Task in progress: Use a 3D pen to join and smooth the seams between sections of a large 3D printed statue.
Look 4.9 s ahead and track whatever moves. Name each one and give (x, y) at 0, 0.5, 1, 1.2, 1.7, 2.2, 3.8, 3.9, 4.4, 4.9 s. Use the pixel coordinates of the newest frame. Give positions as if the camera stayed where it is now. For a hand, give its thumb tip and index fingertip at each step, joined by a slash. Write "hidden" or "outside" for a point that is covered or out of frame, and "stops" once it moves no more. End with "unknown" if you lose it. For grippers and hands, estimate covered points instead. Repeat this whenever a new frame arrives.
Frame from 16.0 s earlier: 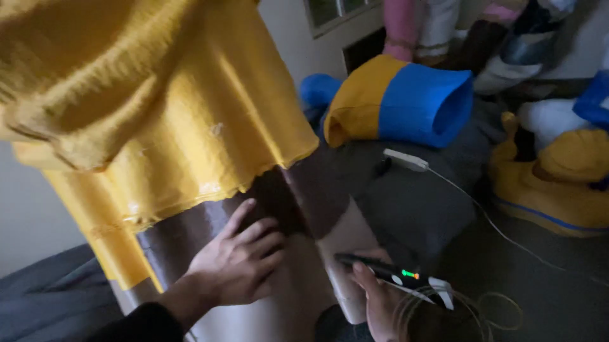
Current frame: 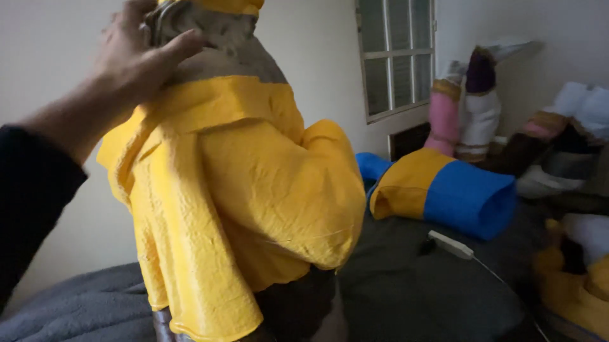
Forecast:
black 3D pen: hidden (441, 325) (396, 326) (385, 330) (368, 329) (370, 336) outside outside outside outside
large yellow and brown 3D printed statue: (233, 185) (238, 205) (241, 218) (242, 221) (242, 220) (239, 225) (247, 225) (247, 225) (240, 232) (231, 241)

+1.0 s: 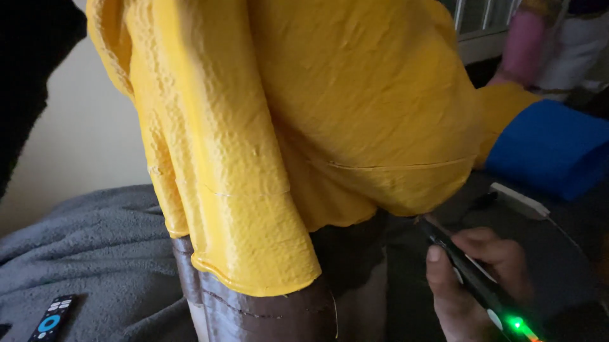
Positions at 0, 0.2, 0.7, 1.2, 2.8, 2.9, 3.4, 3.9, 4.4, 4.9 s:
black 3D pen: (481, 285) (464, 287) (438, 282) (440, 290) (433, 299) (433, 300) (431, 305) (432, 322) (426, 312) (422, 312)
large yellow and brown 3D printed statue: (281, 147) (281, 151) (282, 149) (280, 154) (287, 155) (287, 155) (284, 160) (279, 166) stops
left hand: (208, 56)/(201, 37) (201, 93)/(194, 71) (186, 134)/(183, 106) (187, 179)/(187, 142) outside outside unknown
right hand: (438, 248)/(467, 248) (423, 250)/(450, 254) (405, 240)/(428, 241) (404, 247)/(428, 247) (400, 257)/(419, 258) (400, 257)/(418, 258) (400, 268)/(432, 262) (404, 258)/(422, 261) (398, 255)/(417, 261) (395, 257)/(415, 260)

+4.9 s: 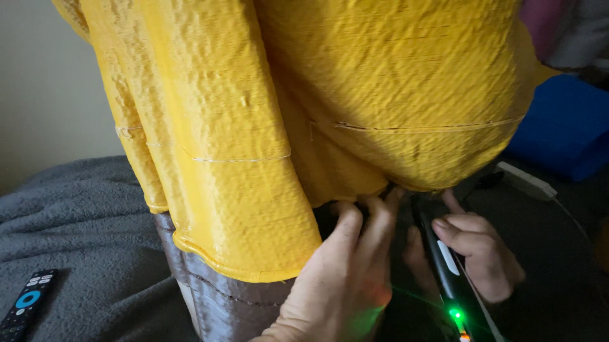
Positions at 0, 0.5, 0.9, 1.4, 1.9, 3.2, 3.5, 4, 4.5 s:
black 3D pen: (446, 278) (443, 279) (455, 281) (473, 286) (478, 285) (500, 283) (499, 278) (491, 274) (487, 276)
left hand: (373, 275)/(367, 223) (377, 269)/(383, 216) (382, 270)/(386, 217) (402, 275)/(407, 223) (405, 265)/(423, 220) (405, 261)/(428, 214) (405, 260)/(427, 216) (405, 257)/(404, 227) (406, 257)/(419, 215)
right hand: (417, 225)/(441, 226) (421, 220)/(435, 221) (423, 224)/(448, 228) (436, 224)/(461, 228) (440, 216)/(459, 222) (449, 216)/(475, 221) (447, 214)/(475, 218) (439, 211)/(471, 213) (435, 214)/(466, 214)

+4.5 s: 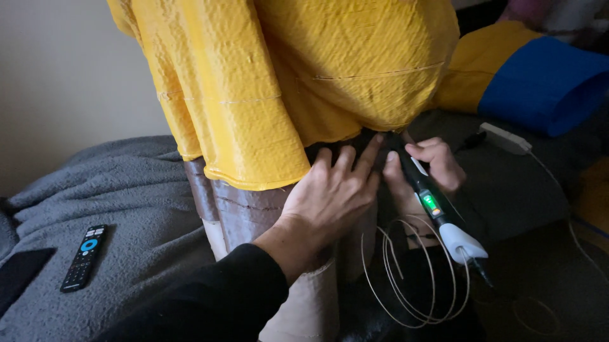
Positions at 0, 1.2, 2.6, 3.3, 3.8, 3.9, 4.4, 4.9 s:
black 3D pen: (428, 199) (439, 200) (419, 205) (425, 209) (421, 208) (419, 207) (415, 205) (421, 209)
left hand: (364, 189)/(374, 156) (366, 188)/(376, 157) (369, 188)/(363, 159) (367, 187)/(367, 158) (366, 192)/(369, 160) (367, 193)/(370, 159) (367, 192)/(363, 159) (365, 195)/(363, 166)
right hand: (388, 155)/(413, 153) (404, 151)/(427, 153) (384, 154)/(404, 153) (391, 156)/(415, 158) (390, 155)/(411, 158) (390, 155)/(408, 160) (383, 155)/(398, 154) (390, 156)/(413, 158)

